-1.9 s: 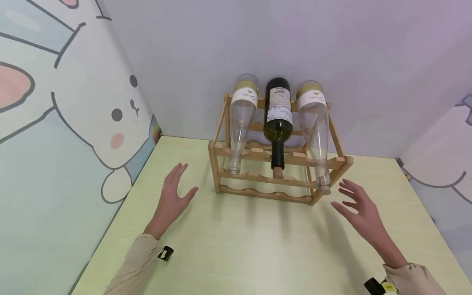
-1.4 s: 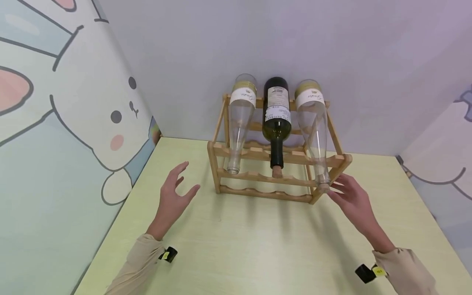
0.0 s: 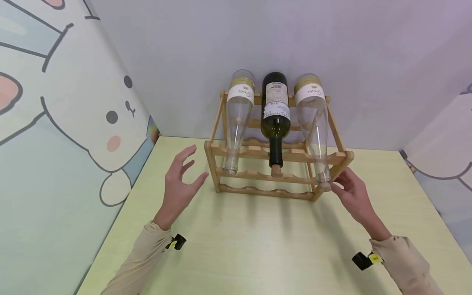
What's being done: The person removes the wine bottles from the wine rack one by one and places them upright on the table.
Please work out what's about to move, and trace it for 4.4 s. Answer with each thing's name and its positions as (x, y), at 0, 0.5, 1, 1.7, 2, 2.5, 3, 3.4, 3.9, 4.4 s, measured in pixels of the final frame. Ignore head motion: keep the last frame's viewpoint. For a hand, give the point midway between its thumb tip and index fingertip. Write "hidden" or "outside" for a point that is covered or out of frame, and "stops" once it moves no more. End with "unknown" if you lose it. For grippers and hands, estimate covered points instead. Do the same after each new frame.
left hand: (200, 163) (202, 157) (211, 152) (223, 151) (230, 148) (237, 148) (237, 153) (238, 151) (238, 152) (236, 148)

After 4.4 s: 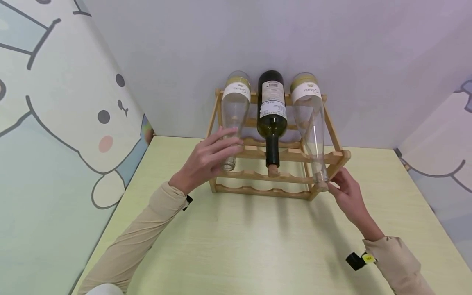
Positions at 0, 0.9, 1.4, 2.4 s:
clear glass bottle without cork: (234, 119) (231, 120) (227, 123) (220, 131)
left hand: (232, 149) (228, 148) (223, 145) (213, 155)

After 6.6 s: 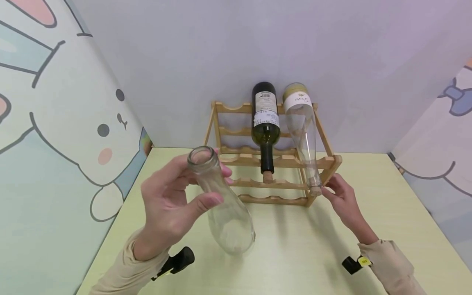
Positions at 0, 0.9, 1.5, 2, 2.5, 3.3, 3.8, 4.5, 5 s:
clear glass bottle without cork: (223, 209) (244, 224) (248, 228) (254, 231) (260, 230) stops
left hand: (218, 175) (251, 198) (258, 204) (265, 210) (273, 212) (279, 214) (262, 207) (216, 180) (196, 169)
right hand: (324, 183) (324, 183) (324, 182) (324, 183) (324, 182) (324, 182) (328, 183) (335, 197) (331, 203)

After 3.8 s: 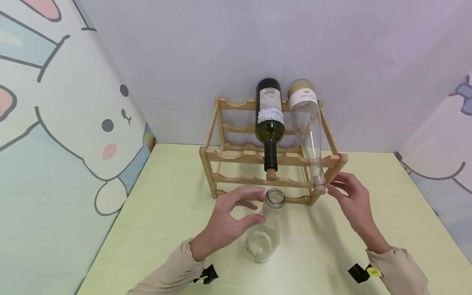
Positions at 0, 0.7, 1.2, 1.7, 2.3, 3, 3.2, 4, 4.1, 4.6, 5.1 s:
clear glass bottle without cork: (265, 230) (265, 230) (265, 230) (265, 230) (265, 230) (264, 228) (264, 228) (274, 230) (277, 231) (299, 233) (316, 233)
left hand: (265, 206) (219, 177) (199, 166) (201, 159) (205, 156) stops
right hand: (333, 182) (340, 196) (335, 203) (319, 213) (287, 218) (262, 222) (262, 225) (274, 226) (278, 228) (301, 231) (324, 230)

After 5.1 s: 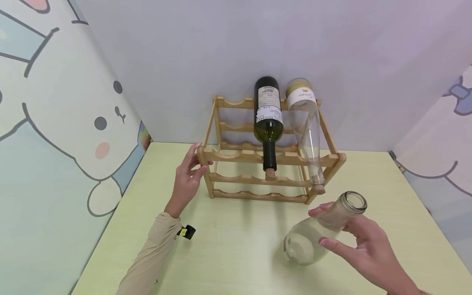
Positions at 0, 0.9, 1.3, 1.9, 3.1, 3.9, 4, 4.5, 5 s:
clear glass bottle without cork: (316, 234) (343, 222) (350, 210) (360, 192) (358, 151) (353, 142) (353, 142) (349, 139) (349, 137)
right hand: (324, 230) (356, 214) (362, 203) (375, 178) (366, 138) (359, 129) stops

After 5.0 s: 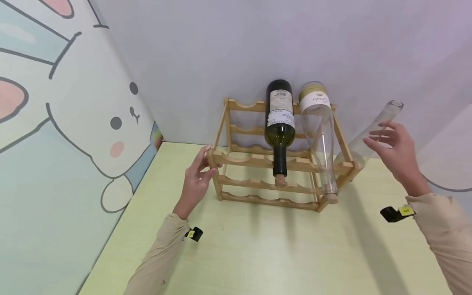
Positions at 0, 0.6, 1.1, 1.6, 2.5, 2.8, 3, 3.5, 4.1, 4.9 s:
left hand: (213, 159) (213, 158) (209, 159) (207, 161) (230, 161) (243, 163) (249, 162) (264, 163) (274, 159) (284, 162)
right hand: (376, 133) (389, 143) (384, 159) (366, 174) (346, 178) stops

